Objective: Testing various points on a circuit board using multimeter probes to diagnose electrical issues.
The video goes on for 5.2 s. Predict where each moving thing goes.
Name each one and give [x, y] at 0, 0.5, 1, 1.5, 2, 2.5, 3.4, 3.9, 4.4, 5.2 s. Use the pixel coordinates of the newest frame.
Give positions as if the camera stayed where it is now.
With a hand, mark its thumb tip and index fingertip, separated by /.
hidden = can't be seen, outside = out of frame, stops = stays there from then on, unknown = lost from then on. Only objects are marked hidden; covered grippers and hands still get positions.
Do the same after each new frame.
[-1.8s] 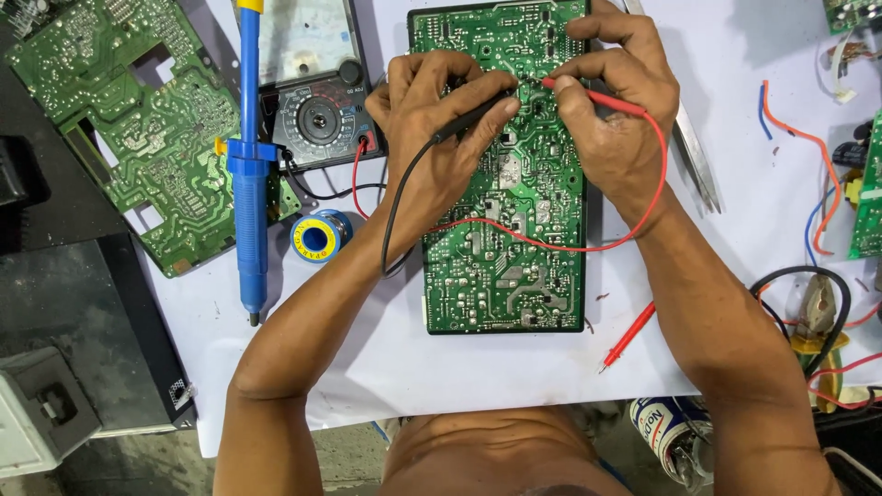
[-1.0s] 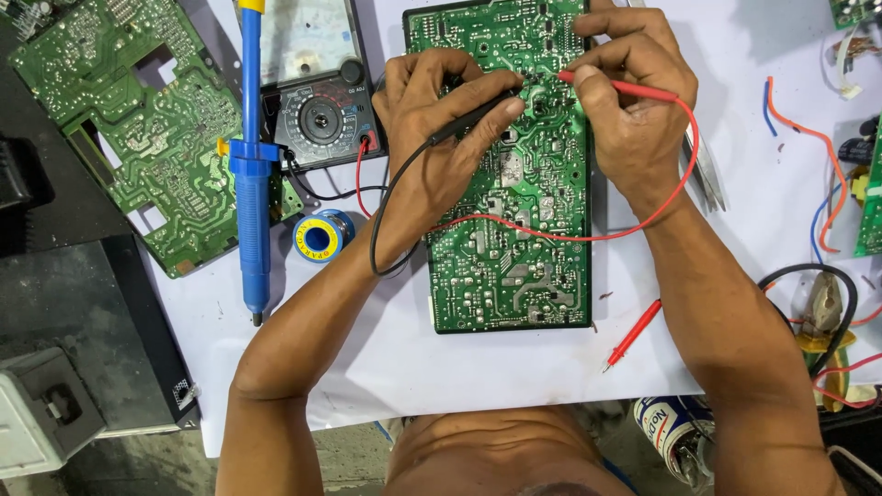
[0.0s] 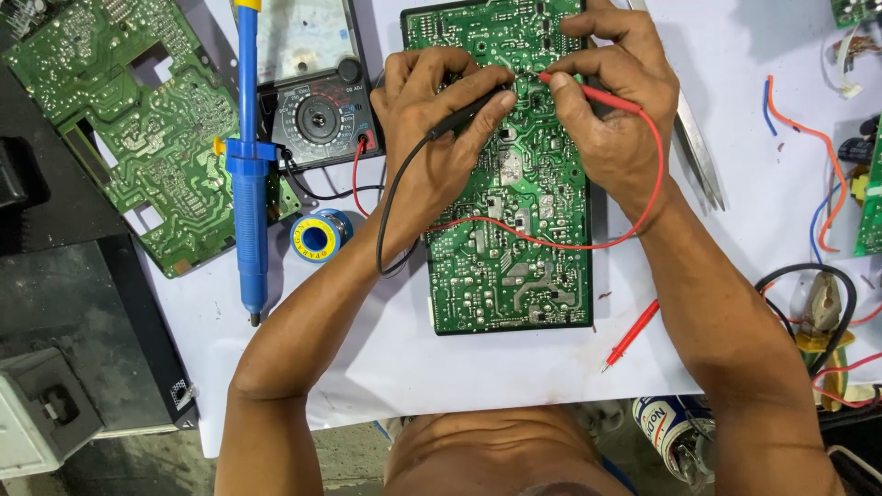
green circuit board with black rim: [502, 167] [502, 167] [513, 164] [520, 160] [520, 160] [519, 154] [543, 156] [542, 130] [524, 103] [498, 97]
black multimeter probe: [466, 113] [462, 111] [447, 127] [421, 116] [447, 246] [240, 241] [228, 134] [254, 159] [399, 109] [383, 88]
red multimeter probe with red lead: [593, 94] [585, 91] [617, 74] [515, 187] [644, 141] [461, 235] [491, 169] [504, 108] [524, 126] [547, 120]
black analog multimeter: [309, 74] [309, 74] [309, 74] [309, 74] [309, 74] [309, 74] [282, 41] [277, 52] stops
left hand: [511, 97]/[511, 79] [507, 96]/[507, 73] [502, 120]/[513, 98] [468, 93]/[471, 76] [481, 305]/[487, 308] [305, 297]/[351, 286] [286, 142]/[283, 147] [317, 169]/[319, 166] [434, 111]/[425, 121] [436, 95]/[458, 71]
right hand: [558, 69]/[552, 67] [551, 68]/[543, 62] [588, 45]/[594, 24] [467, 213]/[460, 172] [592, 107]/[554, 101] [505, 296]/[444, 230] [528, 203]/[479, 161] [439, 220]/[497, 87] [457, 215]/[516, 107] [524, 110]/[524, 71]

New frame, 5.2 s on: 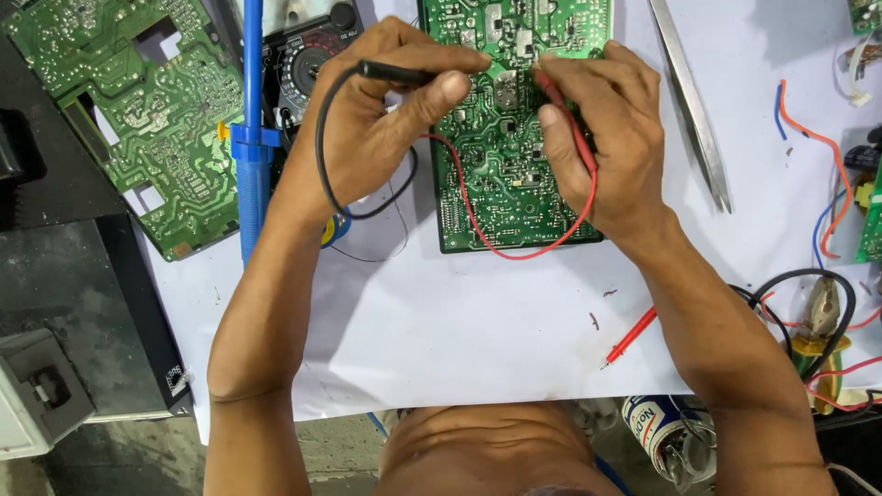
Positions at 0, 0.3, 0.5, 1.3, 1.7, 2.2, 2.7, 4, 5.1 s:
black multimeter probe: [405, 74] [404, 80] [413, 86] [407, 77] [402, 76] [403, 77] [405, 82] [414, 83] [422, 93]
red multimeter probe with red lead: [565, 116] [569, 126] [552, 133] [531, 142] [531, 143] [534, 142] [536, 143] [536, 136] [546, 144]
left hand: [460, 84]/[482, 61] [459, 95]/[461, 79] [474, 100]/[467, 103] [462, 96]/[463, 96] [460, 93]/[462, 95] [462, 95]/[463, 94] [462, 98]/[466, 94] [469, 90]/[472, 86] [477, 102]/[477, 98]
right hand: [543, 105]/[544, 65] [522, 118]/[529, 105] [505, 129]/[511, 117] [500, 129]/[500, 115] [501, 129]/[502, 115] [504, 124]/[501, 117] [504, 127]/[503, 122] [505, 119]/[507, 109] [511, 124]/[512, 122]

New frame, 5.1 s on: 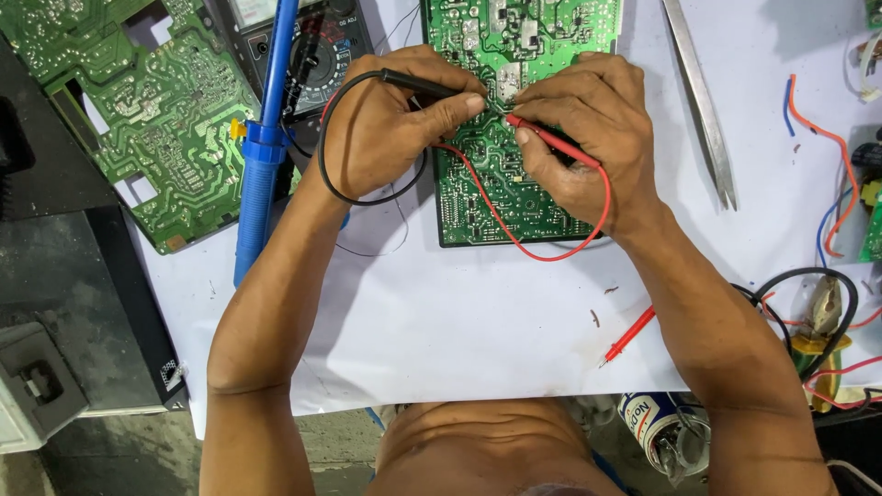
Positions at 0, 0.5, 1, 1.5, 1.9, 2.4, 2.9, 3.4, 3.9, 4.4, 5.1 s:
black multimeter probe: [425, 85] [419, 83] [419, 85] [420, 86] [420, 84] [427, 103] [433, 101] [437, 106] [454, 113] [495, 87] [504, 72]
red multimeter probe with red lead: [551, 141] [555, 143] [555, 143] [556, 147] [550, 149] [563, 151] [565, 146] [566, 151] [586, 143] [639, 135] [655, 118]
left hand: [481, 96]/[481, 92] [479, 96]/[477, 99] [480, 97]/[481, 95] [479, 103]/[475, 104] [479, 98]/[477, 99] [483, 126]/[483, 120] [487, 120]/[485, 116] [492, 128]/[487, 126] [506, 126]/[499, 128] [553, 98]/[544, 98] [561, 79]/[566, 81]
right hand: [516, 119]/[517, 117] [517, 125]/[519, 120] [517, 125]/[518, 122] [515, 131]/[513, 132] [510, 131]/[509, 132] [527, 142]/[521, 140] [525, 135]/[523, 138] [528, 146]/[519, 145] [547, 139]/[541, 141] [600, 121]/[592, 126] [613, 104]/[607, 103]

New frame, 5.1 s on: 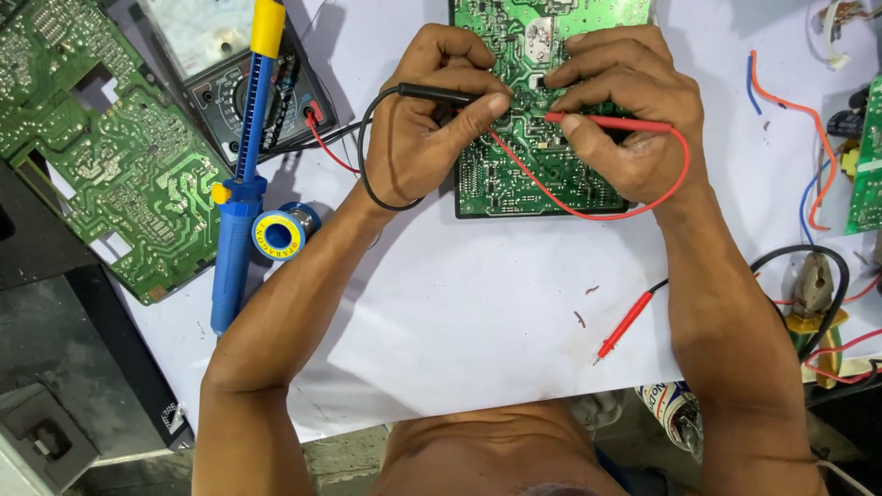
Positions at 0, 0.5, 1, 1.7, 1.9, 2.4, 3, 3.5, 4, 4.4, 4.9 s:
black multimeter probe: [444, 95] [446, 92] [453, 104] [453, 108] [457, 110] [457, 112] [457, 109] [452, 109] [462, 110] [471, 111] [477, 114]
left hand: [500, 97]/[509, 94] [504, 95]/[512, 90] [511, 108]/[519, 105] [511, 115]/[519, 111] [515, 117]/[521, 114] [515, 118]/[520, 115] [512, 113]/[521, 109] [509, 111]/[516, 101] [517, 107]/[525, 84] [524, 109]/[529, 79] [531, 109]/[533, 79]
right hand: [561, 111]/[556, 110] [558, 109]/[556, 104] [567, 117]/[563, 115] [575, 124]/[568, 122] [572, 123]/[566, 122] [572, 123]/[567, 121] [576, 118]/[566, 119] [567, 112]/[565, 110] [577, 98]/[572, 91] [580, 91]/[578, 79] [574, 91]/[571, 83]

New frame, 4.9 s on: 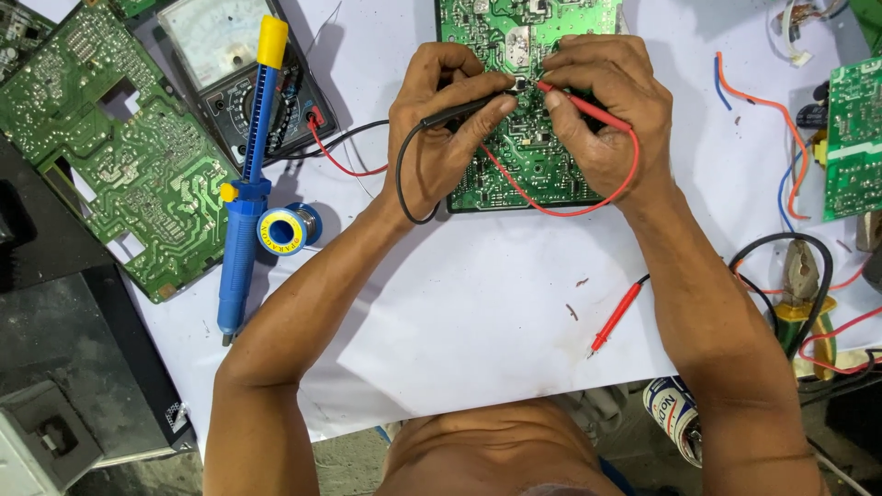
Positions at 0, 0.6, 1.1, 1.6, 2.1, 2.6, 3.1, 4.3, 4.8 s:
black multimeter probe: [460, 110] [449, 113] [448, 110] [449, 112] [457, 118] [444, 109] stops
red multimeter probe with red lead: [583, 106] [593, 115] [586, 116] [596, 117] [595, 117] [601, 120] [595, 120] [588, 127] [588, 125]
left hand: [508, 103]/[509, 77] [501, 108]/[508, 97] [498, 103]/[506, 86] [499, 107]/[508, 93] [508, 116]/[514, 101] [496, 107]/[505, 100] [491, 107]/[501, 100] [495, 111]/[505, 113] [495, 111]/[504, 109]
right hand: [547, 87]/[544, 80] [558, 97]/[554, 93] [553, 103]/[547, 98] [565, 106]/[554, 105] [562, 103]/[556, 103] [569, 110]/[556, 110] [560, 109]/[550, 112] [552, 118]/[546, 122] [552, 118]/[544, 117]

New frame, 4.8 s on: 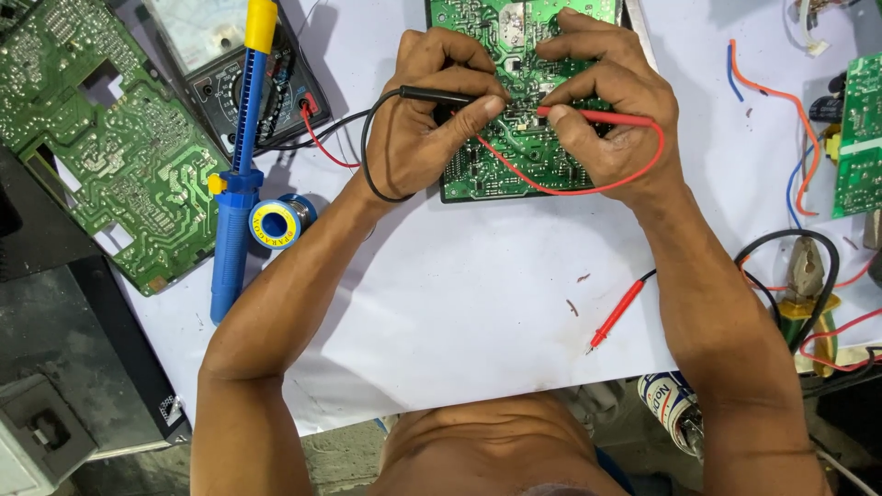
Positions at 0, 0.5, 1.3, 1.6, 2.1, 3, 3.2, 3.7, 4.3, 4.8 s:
black multimeter probe: [442, 96] [437, 94] [440, 98] [446, 101] [439, 96] [437, 93] [439, 95] [423, 85] stops
red multimeter probe with red lead: [595, 116] [594, 115] [596, 123] [596, 119] [596, 118] [594, 114] [593, 115] [579, 115] [576, 125] [576, 124]
left hand: [498, 100]/[507, 98] [494, 96]/[507, 93] [497, 105]/[506, 103] [502, 108]/[510, 103] [495, 103]/[505, 100] [494, 99]/[503, 94] [496, 99]/[506, 97] [483, 89]/[489, 93] stops
right hand: [558, 109]/[549, 106] [557, 106]/[547, 104] [556, 117]/[549, 120] [558, 111]/[549, 112] [556, 107]/[549, 111] [556, 103]/[548, 101] [554, 106]/[547, 103] [541, 99]/[538, 90] [535, 112]/[528, 104] [534, 108]/[530, 105]

